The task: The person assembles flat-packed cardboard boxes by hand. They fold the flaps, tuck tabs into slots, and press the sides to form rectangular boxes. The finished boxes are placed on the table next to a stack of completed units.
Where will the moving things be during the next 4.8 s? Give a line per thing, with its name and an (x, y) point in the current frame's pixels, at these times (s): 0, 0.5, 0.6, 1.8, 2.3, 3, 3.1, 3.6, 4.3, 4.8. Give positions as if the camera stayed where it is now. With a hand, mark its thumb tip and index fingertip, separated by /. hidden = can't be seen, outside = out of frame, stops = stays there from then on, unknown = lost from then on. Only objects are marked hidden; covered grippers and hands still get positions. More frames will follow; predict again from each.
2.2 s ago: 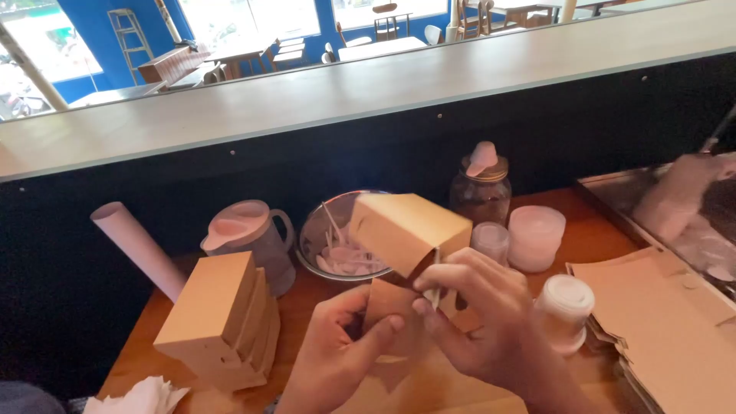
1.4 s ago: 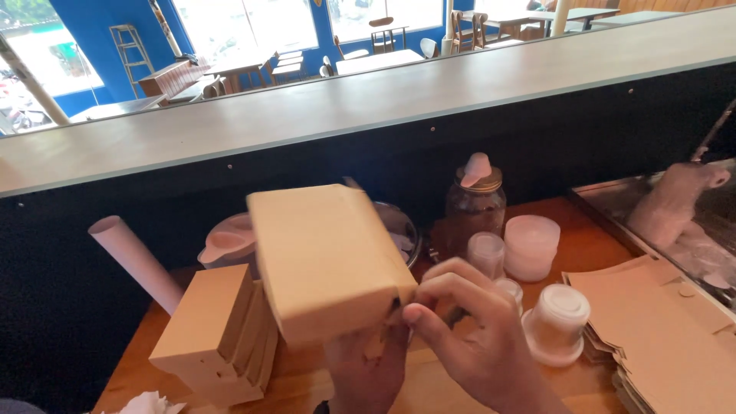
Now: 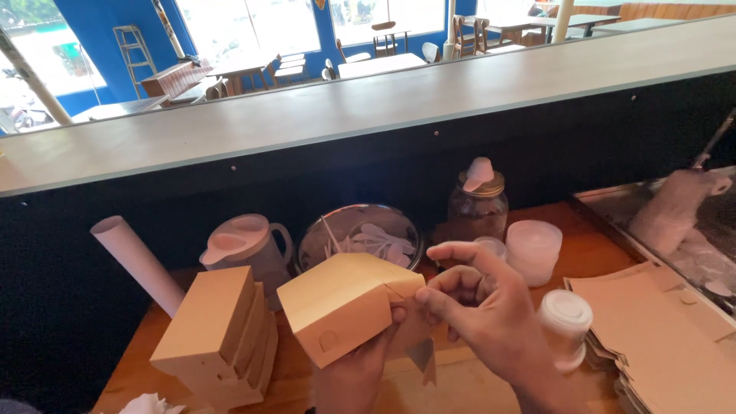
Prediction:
brown cardboard takeaway box: (354, 305) (345, 311) (343, 312) (334, 314) (339, 314) (374, 311) (377, 296) (373, 318) (369, 320) (386, 283)
right hand: (420, 295)/(431, 257) (412, 307)/(419, 296) (413, 356)/(408, 334) (403, 316)/(411, 314) (402, 314)/(414, 322) (401, 388)/(391, 248) (399, 362)/(401, 233) (402, 353)/(381, 273) (395, 368)/(385, 266) (448, 271)/(440, 242)

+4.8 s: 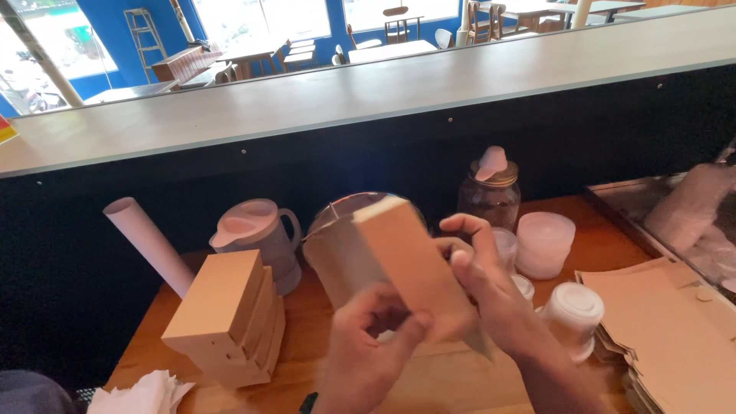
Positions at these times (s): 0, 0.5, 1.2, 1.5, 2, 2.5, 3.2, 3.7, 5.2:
brown cardboard takeaway box: (391, 267) (347, 263) (406, 303) (411, 290) (436, 326) (432, 334) (428, 285) (387, 277) (388, 276)
left hand: (428, 316)/(421, 299) (382, 289)/(359, 255) (391, 292)/(400, 279) (390, 290)/(393, 282) (400, 303)/(405, 294) (393, 293)/(394, 272) (427, 310)/(421, 291) (416, 293)/(414, 283) (407, 294)/(401, 274)
right hand: (455, 256)/(447, 228) (403, 331)/(392, 304) (406, 320)/(421, 308) (417, 294)/(422, 285) (438, 264)/(431, 245) (444, 275)/(429, 249) (419, 296)/(425, 278) (410, 287)/(432, 255) (411, 288)/(431, 252)

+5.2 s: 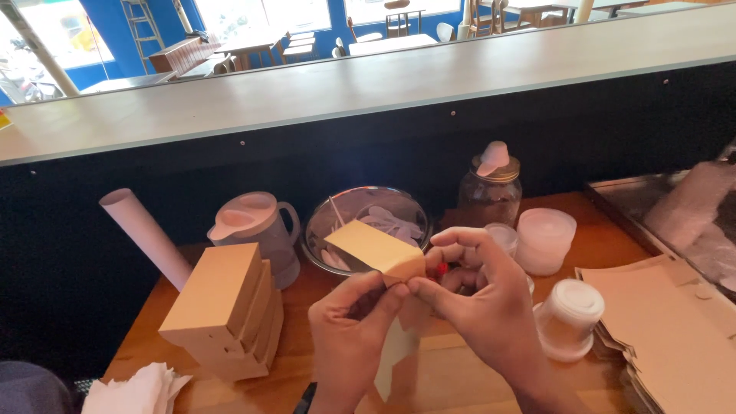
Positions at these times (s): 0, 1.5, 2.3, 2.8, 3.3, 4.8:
brown cardboard takeaway box: (389, 270) (403, 276) (397, 269) (371, 292) (353, 275) (374, 264)
left hand: (408, 289)/(401, 269) (404, 287)/(397, 268) (399, 285)/(390, 269) (366, 272)/(351, 260) (352, 264)/(333, 249) (386, 280)/(377, 271)
right hand: (411, 283)/(433, 247) (423, 280)/(445, 233) (402, 303)/(431, 248) (414, 338)/(381, 289) (401, 315)/(387, 302) (408, 287)/(430, 292)

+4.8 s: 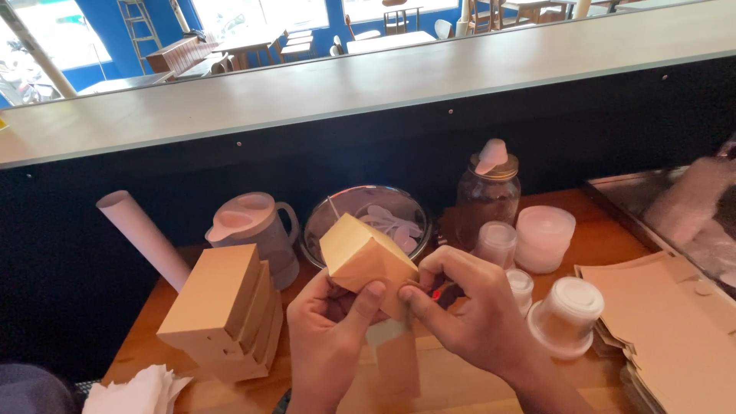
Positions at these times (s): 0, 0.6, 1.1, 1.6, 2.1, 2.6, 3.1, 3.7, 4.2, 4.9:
brown cardboard takeaway box: (370, 267) (366, 266) (369, 269) (406, 288) (409, 362) (432, 378) (418, 365) outside (420, 405) (408, 348)
left hand: (382, 283)/(374, 274) (382, 282)/(369, 268) (392, 289)/(386, 273) (423, 335)/(409, 301) outside outside/(395, 406) (373, 345)/(352, 350) outside/(408, 411) outside/(391, 397) (396, 382)/(380, 323)
right hand: (406, 290)/(427, 295) (408, 289)/(412, 291) (406, 290)/(418, 298) (471, 242)/(453, 250) (455, 337)/(441, 318) (463, 321)/(456, 311) (459, 331)/(462, 320) outside/(465, 386) (477, 406)/(478, 358) (422, 350)/(433, 308)

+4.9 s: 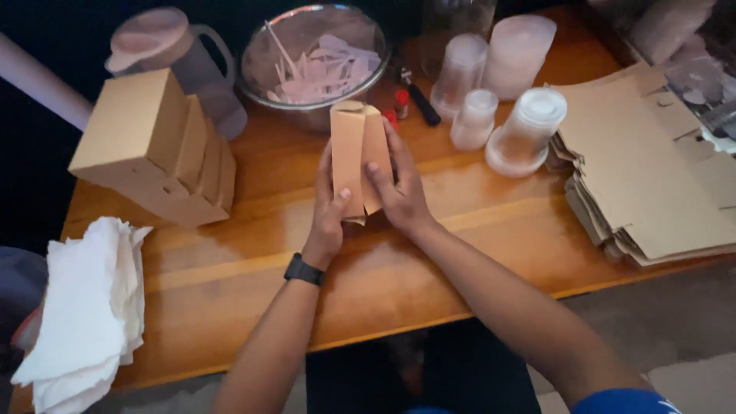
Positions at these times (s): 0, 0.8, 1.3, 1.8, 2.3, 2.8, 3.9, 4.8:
brown cardboard takeaway box: (359, 161) (357, 157) (342, 166) (353, 166) (350, 159) (233, 262) (215, 250) (198, 250)
left hand: (347, 192)/(328, 141) (363, 189)/(327, 140) (339, 187)/(306, 138) (366, 200)/(339, 144) (349, 211)/(319, 155) (244, 314)/(198, 279) (217, 304)/(170, 274) (359, 218)/(353, 193)
right hand: (373, 162)/(385, 119) (381, 177)/(384, 121) (336, 229)/(353, 139) (356, 216)/(349, 148) (342, 211)/(362, 140) (360, 192)/(366, 127) (357, 202)/(352, 172) (534, 191)/(547, 176)

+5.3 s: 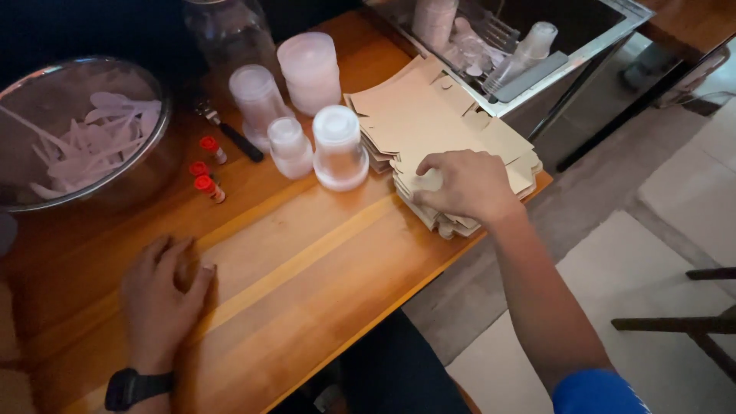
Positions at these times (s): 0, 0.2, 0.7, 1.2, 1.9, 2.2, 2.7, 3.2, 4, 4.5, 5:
flat die-cut cardboard box blank: (437, 127) (437, 127) (437, 127) (437, 127) (437, 127) (446, 130) (463, 130) (414, 243) (308, 293) (188, 254) (195, 175)
left hand: (206, 267)/(188, 239) (211, 262)/(193, 235) (211, 260)/(193, 232) (212, 258)/(193, 233) (212, 259)/(192, 233) (210, 258)/(190, 233) (206, 263)/(188, 240) (123, 346)/(219, 266) (156, 293)/(142, 254) outside outside
right hand: (417, 193)/(423, 178) (425, 191)/(429, 178) (429, 185)/(431, 168) (437, 212)/(434, 171) (453, 205)/(442, 169) (471, 201)/(464, 177) (541, 168)/(539, 166) (389, 399)/(378, 384) (148, 260)/(88, 243) outside outside

